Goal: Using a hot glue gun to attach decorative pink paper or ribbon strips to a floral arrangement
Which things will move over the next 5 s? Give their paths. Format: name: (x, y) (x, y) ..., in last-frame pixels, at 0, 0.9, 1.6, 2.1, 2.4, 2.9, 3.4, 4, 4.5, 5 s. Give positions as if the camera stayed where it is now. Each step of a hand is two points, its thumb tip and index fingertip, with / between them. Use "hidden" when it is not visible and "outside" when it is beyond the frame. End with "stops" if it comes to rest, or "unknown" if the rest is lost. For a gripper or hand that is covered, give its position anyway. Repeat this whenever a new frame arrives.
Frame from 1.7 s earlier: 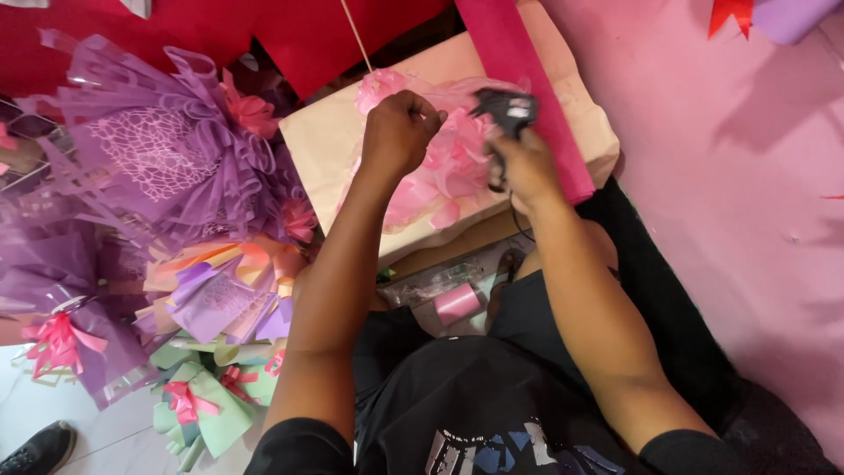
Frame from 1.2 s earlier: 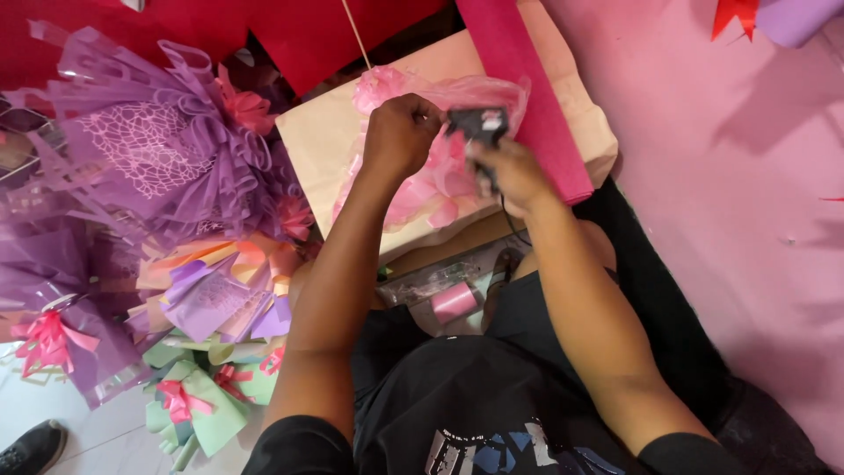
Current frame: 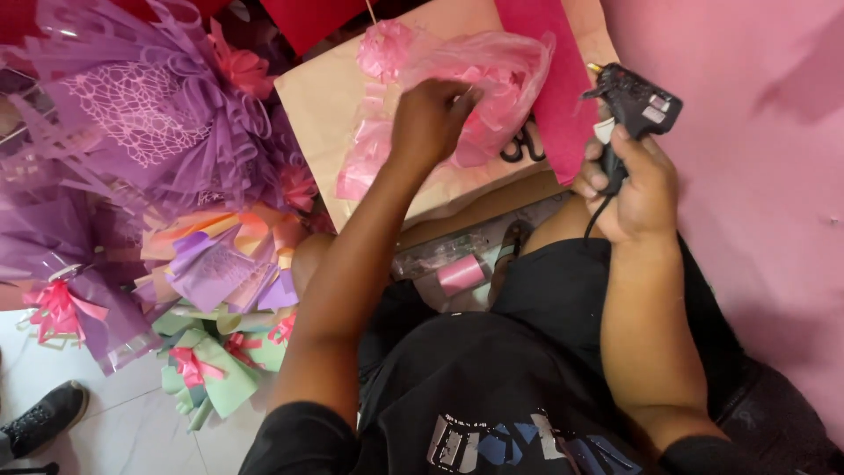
black hot glue gun: (633, 108) (504, 95) (664, 100) (512, 106) (520, 110) (515, 157) (519, 188) (565, 180) (538, 154) (543, 132)
pink ribbon strip: hidden hidden (381, 141) (463, 166) (474, 173) (458, 165) (427, 132) (443, 144) (456, 149) (467, 152)
left hand: (477, 93)/(470, 94) (421, 168)/(425, 183) (378, 151)/(378, 149) (464, 184)/(462, 178) (477, 175)/(459, 138) (458, 173)/(438, 126) (423, 143)/(438, 152) (442, 157)/(456, 187) (473, 164)/(489, 197) (495, 164)/(493, 183)
right hand: (623, 133)/(610, 116) (488, 110)/(485, 116) (642, 114)/(639, 119) (471, 159)/(483, 151) (480, 160)/(497, 171) (495, 183)/(502, 124) (498, 221)/(503, 155) (521, 201)/(595, 132) (501, 174)/(561, 110) (495, 178)/(503, 166)

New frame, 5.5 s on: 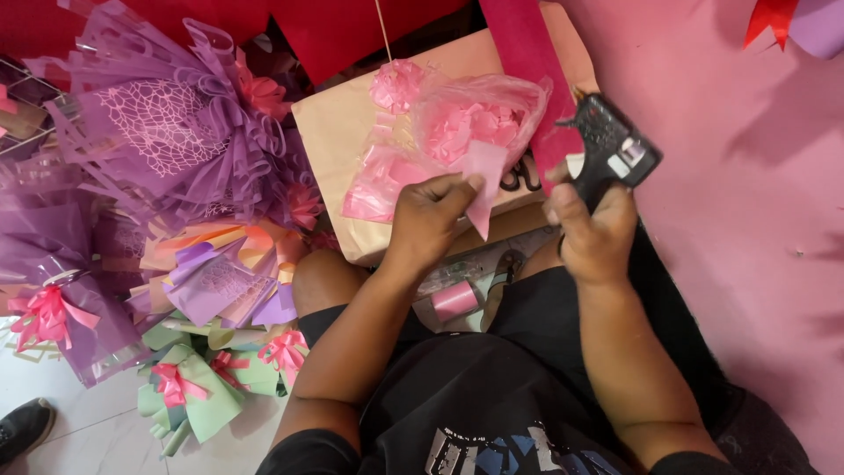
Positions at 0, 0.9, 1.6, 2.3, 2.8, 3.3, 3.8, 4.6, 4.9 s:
black hot glue gun: (611, 148) (583, 154) (578, 144) (553, 198) (563, 193) (590, 141) (552, 196) (583, 149) (585, 200)
pink ribbon strip: (483, 182) (493, 213) (488, 194) (470, 181) (466, 173) (513, 224) (508, 230) (513, 213) (488, 175)
left hand: (473, 182)/(478, 184) (501, 206)/(503, 200) (477, 184)/(485, 181) (450, 166)/(467, 178) (452, 161)/(467, 185) (508, 215)/(513, 226) (519, 209)/(519, 216) (499, 233)/(502, 226) (479, 192)/(488, 206)
right hand: (561, 177)/(554, 171) (543, 188)/(554, 160) (548, 171)/(539, 197) (530, 219)/(528, 196) (550, 226)/(541, 190) (538, 189)/(545, 187) (538, 219)/(560, 154) (545, 191)/(544, 187) (523, 216)/(551, 192)

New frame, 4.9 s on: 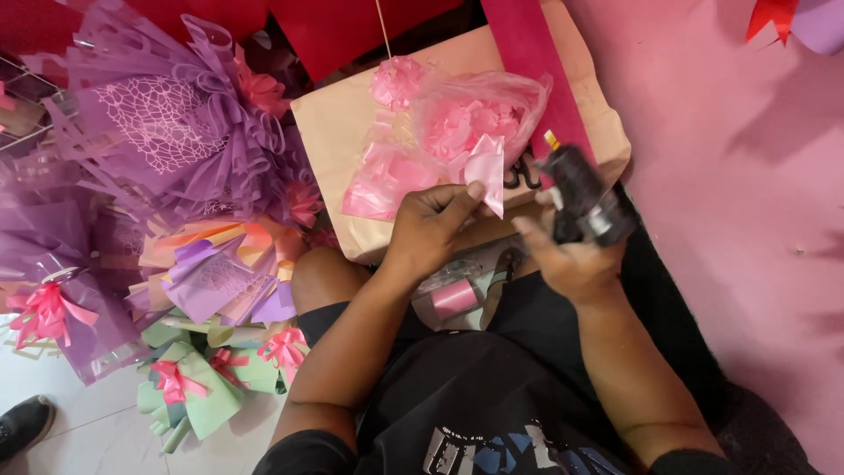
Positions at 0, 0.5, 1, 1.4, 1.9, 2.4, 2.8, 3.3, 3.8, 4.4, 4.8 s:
black hot glue gun: (583, 197) (558, 199) (600, 172) (580, 159) (565, 159) (576, 160) (617, 153) (627, 167) (586, 170) (552, 157) (521, 123)
pink ribbon strip: (485, 172) (501, 176) (499, 159) (496, 166) (493, 178) (505, 176) (479, 118) hidden hidden hidden hidden
pink ribbon strip: hidden hidden hidden hidden hidden hidden hidden hidden hidden (402, 133) (477, 185)
left hand: (477, 189)/(486, 203) (495, 196)/(498, 201) (496, 192)/(498, 195) (508, 193)/(507, 190) (476, 181)/(453, 167) (448, 181)/(456, 157) (454, 130)/(463, 116) (446, 108)/(432, 95) (407, 173)/(381, 167) (380, 167)/(393, 171) (456, 213)/(445, 175)
right hand: (521, 213)/(549, 189) (503, 198)/(560, 156) (537, 195)/(533, 211) (504, 189)/(513, 190) (516, 209)/(515, 203) (528, 201)/(533, 193) (631, 171)/(593, 167) (607, 187)/(599, 188) (568, 191)/(559, 198) (514, 182)/(520, 191) (482, 176)/(494, 167)

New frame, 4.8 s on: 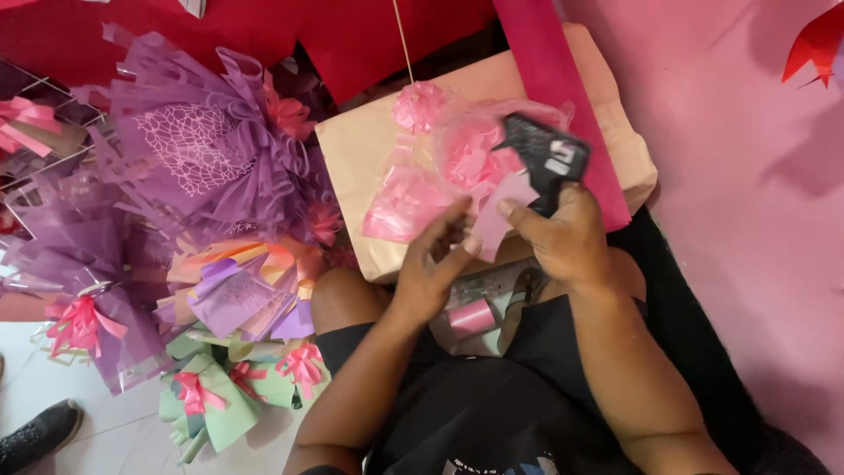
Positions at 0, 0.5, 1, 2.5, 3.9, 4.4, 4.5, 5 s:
black hot glue gun: (545, 154) (628, 182) (491, 204) (513, 217) (577, 169) (523, 179) (511, 192) (507, 192)
pink ribbon strip: (498, 215) (432, 199) (450, 218) (446, 198) (448, 208) (466, 245) (466, 243) (457, 227)
left hand: (477, 244)/(466, 203) (438, 206)/(415, 156) (466, 215)/(442, 166) (447, 202)/(464, 225) (444, 216)/(449, 209) (462, 235)/(475, 234) (461, 235)/(475, 232) (474, 228)/(475, 248)
right hand: (504, 206)/(516, 196) (568, 212)/(637, 130) (483, 236)/(490, 173) (479, 229)/(530, 167) (511, 208)/(518, 208) (501, 218)/(528, 135) (493, 224)/(516, 140) (478, 228)/(497, 154)

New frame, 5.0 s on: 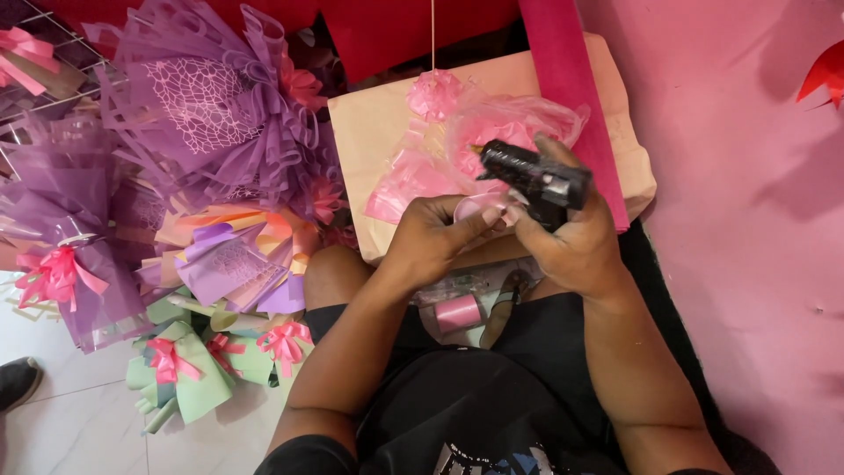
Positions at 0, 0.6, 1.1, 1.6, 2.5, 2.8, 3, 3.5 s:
black hot glue gun: (537, 179) (593, 132) (559, 141) (541, 202) (526, 217) (579, 151) (574, 138) (548, 173)
pink ribbon strip: (483, 210) (505, 195) (493, 212) (459, 190) (453, 171) (485, 205) (496, 223) (488, 234)
left hand: (501, 211)/(498, 232) (476, 217)/(482, 170) (440, 176)/(459, 173) (453, 175)/(459, 175) (439, 162)/(453, 178) (470, 192)/(478, 205) (487, 205)/(495, 223) (486, 203)/(498, 209)
right hand: (501, 213)/(533, 140) (541, 171)/(552, 170) (513, 187)/(528, 204) (526, 231)/(540, 169) (509, 250)/(507, 200) (532, 193)/(547, 174) (519, 184)/(533, 179) (496, 202)/(507, 183)

